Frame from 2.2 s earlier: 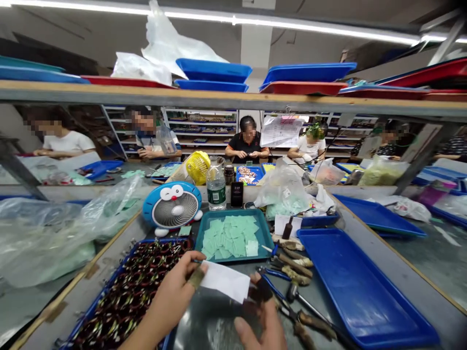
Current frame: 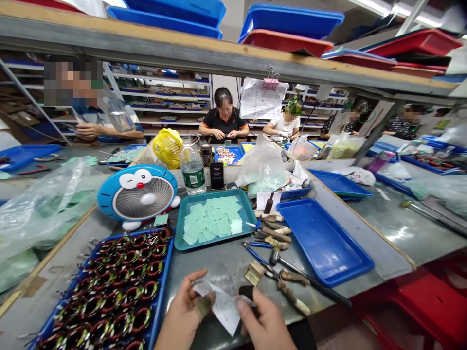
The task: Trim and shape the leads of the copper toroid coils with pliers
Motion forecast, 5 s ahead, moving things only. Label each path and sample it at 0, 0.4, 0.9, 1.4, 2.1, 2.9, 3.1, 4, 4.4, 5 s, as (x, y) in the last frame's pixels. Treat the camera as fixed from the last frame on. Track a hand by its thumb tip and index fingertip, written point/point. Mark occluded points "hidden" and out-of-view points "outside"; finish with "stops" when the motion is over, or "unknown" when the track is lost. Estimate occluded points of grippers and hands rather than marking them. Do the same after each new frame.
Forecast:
white paper slip: (221, 304) (229, 318) (217, 318) (216, 316) (215, 310) (223, 312) stops
blue ballpoint pen: (258, 226) (258, 226) (258, 226) (258, 226) (258, 226) (259, 228) (261, 230) hidden hidden (208, 282)
left hand: (216, 292)/(209, 275) (222, 299)/(222, 277) (205, 310)/(207, 286) (201, 296)/(201, 279) (198, 296)/(197, 278) (197, 319)/(213, 297) (210, 317)/(215, 297) (220, 331)/(216, 296) (223, 338)/(215, 303) (226, 333)/(216, 302)
right hand: (241, 302)/(239, 306) (236, 295)/(232, 287) (257, 282)/(260, 268) unknown

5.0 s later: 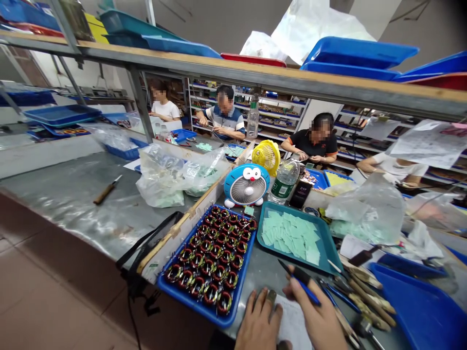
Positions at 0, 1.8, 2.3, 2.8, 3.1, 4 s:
blue ballpoint pen: (301, 284) hidden (345, 347) (322, 337) (324, 348) (319, 342)
left hand: (287, 344)/(280, 307) (279, 332)/(275, 304) (277, 325)/(279, 297) (278, 323)/(279, 296) (275, 324)/(279, 296) (273, 317)/(278, 293)

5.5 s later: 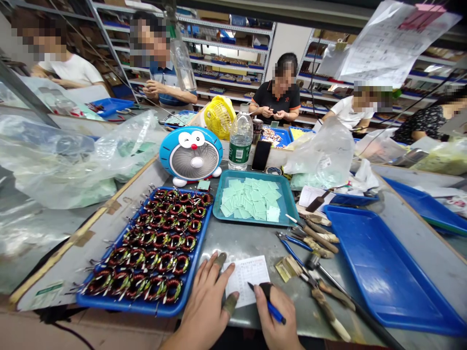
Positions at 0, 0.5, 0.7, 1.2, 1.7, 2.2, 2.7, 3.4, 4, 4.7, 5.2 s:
blue ballpoint pen: (268, 303) (269, 305) (270, 305) (271, 305) (271, 306) (282, 299) (274, 304) (277, 304) (281, 300) stops
left hand: (228, 289)/(235, 265) (229, 289)/(235, 265) (229, 290)/(235, 266) (229, 289)/(235, 265) (229, 289)/(235, 265) (227, 288)/(241, 271) (243, 286)/(249, 270) (243, 287)/(249, 269) (244, 289)/(247, 275) stops
right hand: (261, 293)/(258, 301) (262, 294)/(258, 300) (262, 294)/(258, 299) (262, 292)/(259, 300) (264, 293)/(260, 299) (274, 288)/(272, 300) (267, 294)/(262, 297) (267, 292)/(264, 298) (272, 291)/(269, 297) (272, 293)/(267, 294) (272, 291)/(268, 293)

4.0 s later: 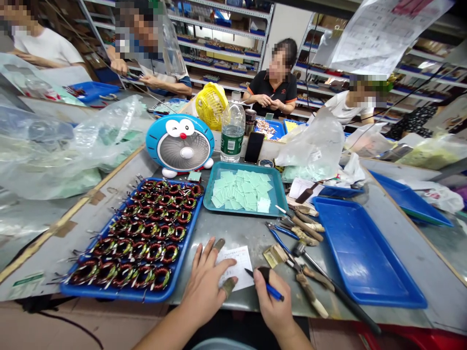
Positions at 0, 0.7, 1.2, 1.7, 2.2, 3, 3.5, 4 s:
white paper slip: (233, 268) (233, 268) (233, 268) (233, 268) (233, 268) (233, 268) (233, 268) (224, 289)
blue ballpoint pen: (266, 285) (265, 290) (266, 287) (266, 288) (267, 288) (267, 288) (292, 309) (253, 271)
left hand: (231, 275)/(235, 263) (232, 276)/(236, 263) (231, 276)/(235, 263) (232, 276)/(235, 263) (231, 275)/(235, 262) (231, 276)/(236, 263) (224, 272)/(235, 264) (223, 271)/(228, 269)
right hand: (258, 276)/(254, 282) (258, 278)/(253, 279) (257, 276)/(254, 279) (258, 278)/(254, 277) (259, 277)/(255, 279) (259, 278)/(255, 279) (278, 292)/(271, 291) (244, 279)/(249, 274)

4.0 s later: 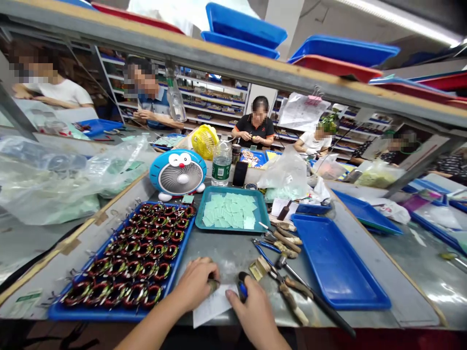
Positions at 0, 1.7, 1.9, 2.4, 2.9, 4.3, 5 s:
blue ballpoint pen: (242, 289) (287, 223) stops
stack of handwritten paper forms: (301, 114) (301, 114) (301, 114) (288, 99) (217, 234) (217, 257) (219, 259)
pink binder clip: (314, 99) (314, 99) (314, 99) (304, 91) (232, 231) (239, 251) (241, 256)
right hand: (233, 292)/(238, 289) (257, 201)/(256, 202) (261, 193)/(262, 188) (298, 103)/(301, 107) (240, 228)/(238, 237) (238, 261)/(239, 254) (242, 263)/(240, 260)

